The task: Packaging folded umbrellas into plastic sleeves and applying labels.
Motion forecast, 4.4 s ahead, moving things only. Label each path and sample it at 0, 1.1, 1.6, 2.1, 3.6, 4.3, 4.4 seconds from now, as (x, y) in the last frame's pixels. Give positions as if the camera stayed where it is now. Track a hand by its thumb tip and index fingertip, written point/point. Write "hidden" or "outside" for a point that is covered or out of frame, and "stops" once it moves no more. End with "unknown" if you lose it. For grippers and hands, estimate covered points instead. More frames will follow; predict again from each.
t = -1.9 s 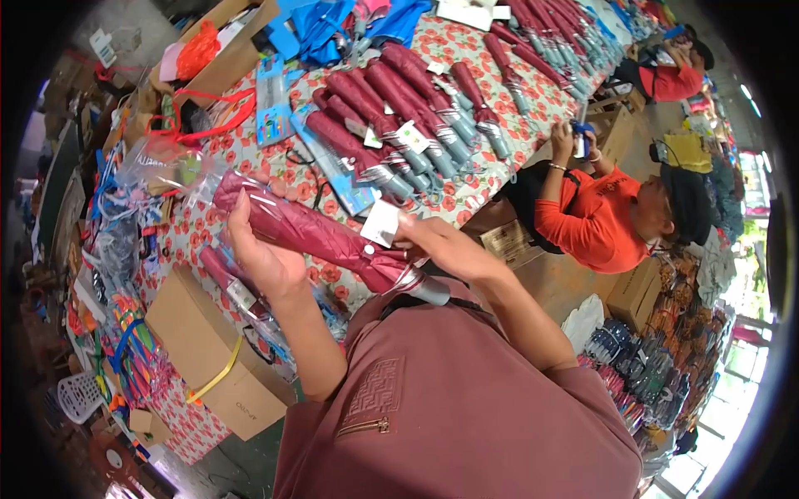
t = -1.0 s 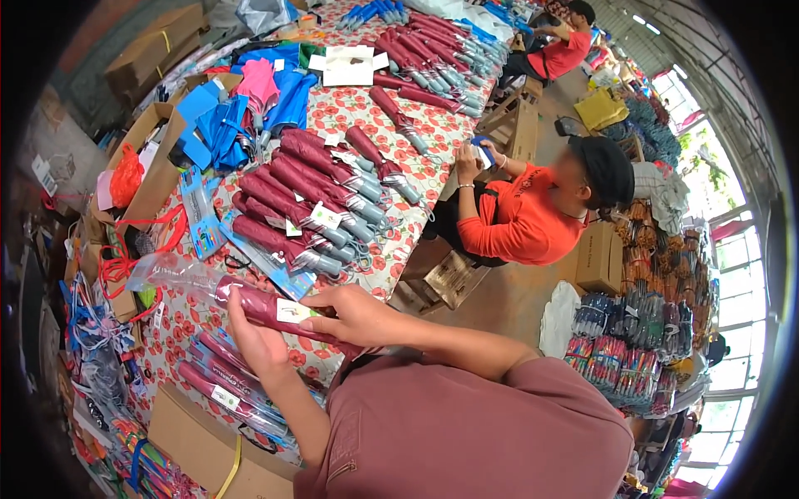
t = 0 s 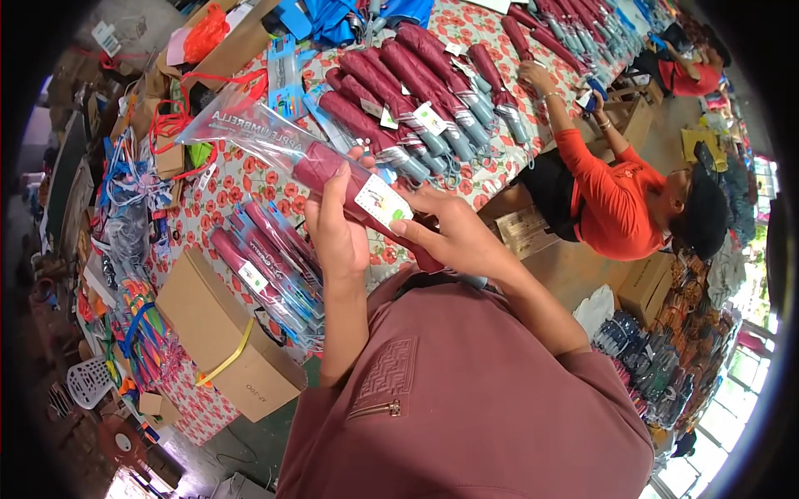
maroon folded umbrella: (380, 212) (312, 199) (280, 197) (253, 229) (251, 284) (235, 272) (235, 272)
clear printed plastic sleeve: (268, 140) (222, 178) (243, 181) (243, 222) (251, 284) (235, 272) (235, 272)
left hand: (345, 171)/(349, 153) (276, 174)/(275, 162) (295, 176)/(298, 149) (325, 205)/(330, 199) (286, 299)/(268, 291) (368, 183)/(367, 186) (368, 185)/(366, 186)
right hand: (400, 228)/(395, 201) (414, 256)/(421, 229) (394, 258)/(404, 236) (393, 271)/(379, 242) (385, 258)/(376, 238) (389, 241)/(385, 221) (391, 231)/(385, 213)

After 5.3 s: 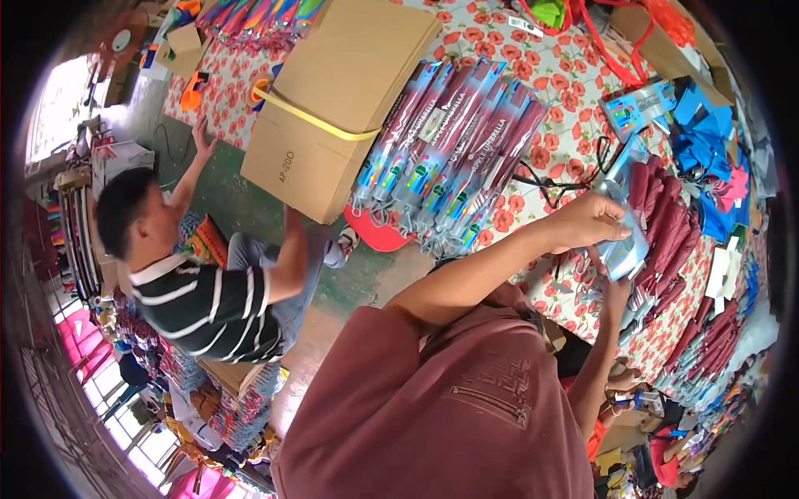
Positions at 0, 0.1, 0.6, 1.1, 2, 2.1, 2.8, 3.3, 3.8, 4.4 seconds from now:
maroon folded umbrella: hidden hidden (692, 288) (585, 263) (596, 265) (592, 262) (611, 281) (615, 254) (586, 255) (569, 279)
clear printed plastic sleeve: (621, 225) (624, 227) (630, 132) (646, 125) (652, 117) (652, 122) (655, 98) (633, 62) (575, 74) (533, 103)
left hand: (626, 237)/(612, 239) (625, 239)/(615, 242) (609, 132)/(613, 129) (654, 111)/(649, 104) (667, 174)/(658, 166) (673, 193)/(672, 177) (620, 162)/(647, 137) (649, 149)/(683, 143) (581, 199)/(590, 184) (572, 224)/(572, 198)
right hand: (607, 269)/(608, 271) (623, 280)/(617, 280) (600, 378)/(618, 368) (552, 384)/(585, 374) (559, 375)/(589, 367) (552, 373)/(584, 363) (553, 384)/(554, 356) (567, 352)/(553, 340) (581, 347)/(553, 337) (603, 296)/(592, 281)

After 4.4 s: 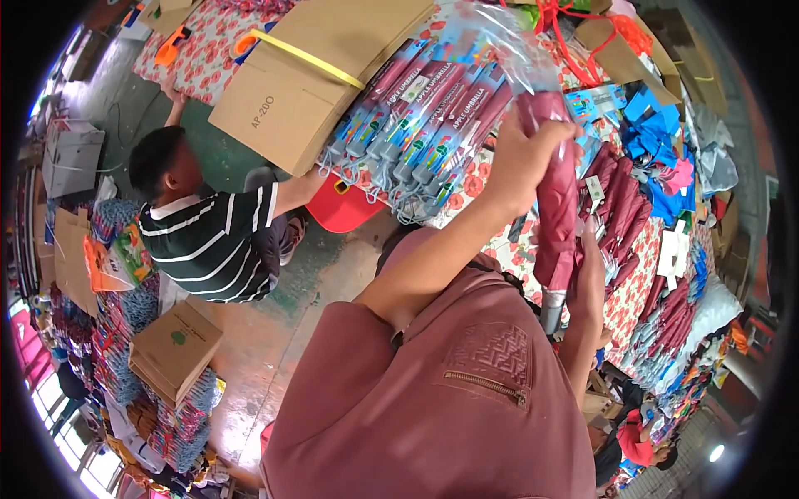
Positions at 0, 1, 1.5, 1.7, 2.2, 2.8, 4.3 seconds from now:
maroon folded umbrella: (557, 206) (553, 195) (564, 186) (566, 189) (566, 197) (550, 170) (557, 148)
clear printed plastic sleeve: (518, 60) (526, 76) (560, 79) (564, 79) (550, 75) (531, 94) (552, 119)
left hand: (568, 130)/(562, 116) (566, 125)/(560, 121) (582, 158)/(583, 155) (589, 171)/(592, 168) (587, 160)/(592, 155) (573, 152)/(566, 139) (585, 177)/(583, 168)
right hand: (584, 231)/(568, 224) (566, 221)/(558, 200) (558, 226)/(561, 206) (559, 223)/(564, 204) (572, 240)/(567, 220) (551, 237)/(549, 238) (560, 269)/(550, 258)

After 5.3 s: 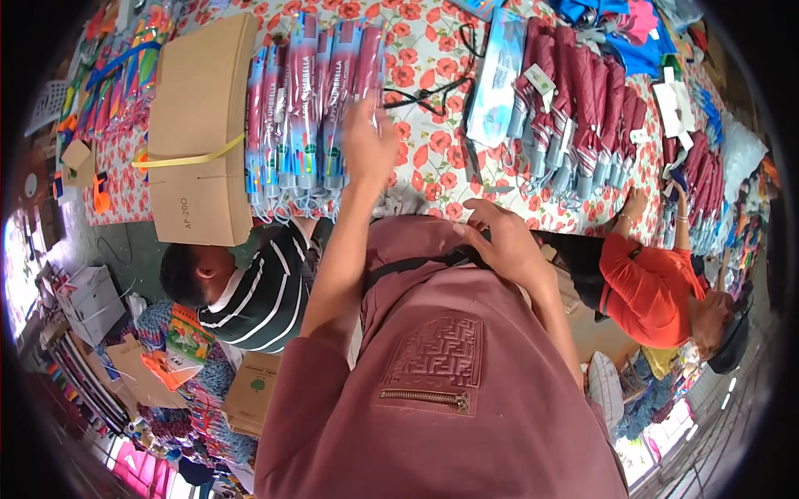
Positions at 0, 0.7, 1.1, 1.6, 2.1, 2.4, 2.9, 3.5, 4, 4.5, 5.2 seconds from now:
maroon folded umbrella: hidden hidden hidden hidden hidden hidden (591, 105) (513, 117) (488, 110) (484, 117) (501, 124)
clear printed plastic sleeve: (496, 77) (496, 77) (496, 77) (496, 77) (496, 82) (511, 81) outside outside outside outside outside
left hand: (381, 117)/(377, 97) (468, 128)/(463, 124) (478, 94)/(476, 82) (470, 91)/(463, 83) (476, 106)/(466, 106) (512, 111)/(510, 107) outside outside outside (389, 19)/outside outside
right hand: (466, 229)/(470, 210) (522, 206)/(528, 192) (569, 181)/(589, 168) (564, 177)/(574, 175) (562, 184)/(562, 189) (563, 174)/(561, 180) (578, 228)/(581, 225) (552, 250)/(572, 223) (555, 239)/(567, 212) (533, 229)/(536, 205) (545, 225)/(512, 222)

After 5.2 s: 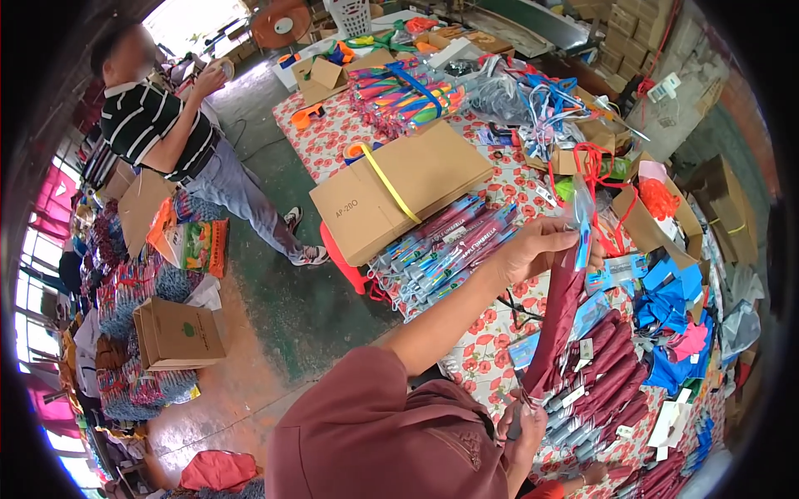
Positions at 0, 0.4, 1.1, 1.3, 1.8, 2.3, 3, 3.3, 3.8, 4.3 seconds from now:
maroon folded umbrella: (556, 331) (561, 329) (538, 309) (536, 317) (538, 348) (527, 347) (542, 346) (541, 342) (530, 309) (523, 313)
clear printed plastic sleeve: (582, 218) (580, 231) (543, 216) (547, 213) (581, 235) (557, 242) (587, 262) (575, 263) (548, 258) (533, 284)
left hand: (575, 249)/(595, 239) (578, 301)/(581, 298) (549, 300)/(553, 286) (557, 277)/(562, 267) (569, 311)/(570, 307) (556, 301)/(555, 303) (565, 332)/(570, 333) (557, 337)/(563, 336) (541, 315)/(548, 311) (532, 325)/(538, 311)
right hand: (530, 411)/(512, 400) (549, 393)/(539, 388) (523, 392)/(531, 388) (517, 397)/(520, 392) (536, 375)/(525, 373) (545, 378)/(550, 362) (526, 376)/(538, 358) (528, 375)/(529, 359) (504, 394)/(503, 396) (504, 394)/(511, 395)

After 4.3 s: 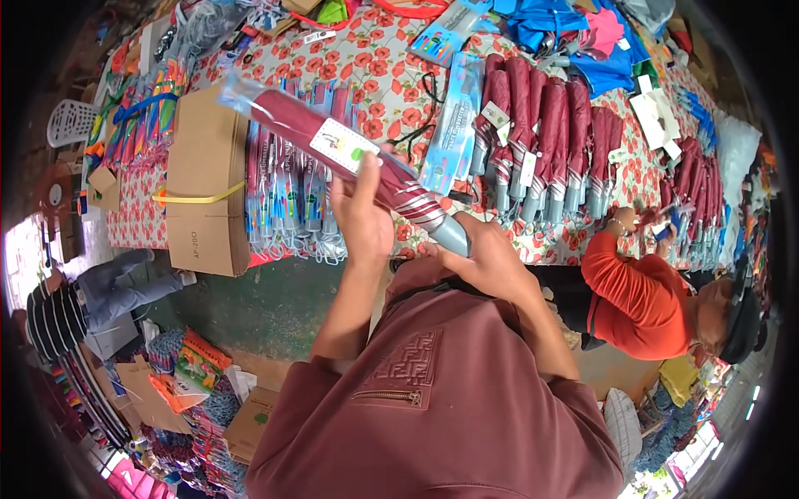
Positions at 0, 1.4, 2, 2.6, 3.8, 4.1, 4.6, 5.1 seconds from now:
maroon folded umbrella: (362, 168) (302, 161) hidden hidden hidden hidden hidden hidden
clear printed plastic sleeve: (327, 142) (302, 159) hidden hidden hidden hidden hidden hidden
maroon folded umbrella: hidden hidden hidden (521, 147) (496, 145) (470, 160) (476, 158) (463, 157)
clear printed plastic sleeve: hidden (453, 125) (453, 125) (454, 129) (408, 23) (438, 30) (402, 21) (401, 27)
left hand: (379, 171)/(377, 149) (319, 182)/(304, 165) (421, 178)/(418, 179) (423, 166)/(422, 159) (367, 14)/(382, 9) outside/(372, 1) (352, 37)/(357, 48) (351, 34)/(362, 49)
right hand: (433, 256)/(447, 244) (435, 249)/(439, 228) (452, 243)/(458, 222) (495, 213)/(506, 206) (523, 272)/(531, 259) (519, 281)/(534, 261) (526, 268)/(545, 249) (511, 264)/(528, 249)

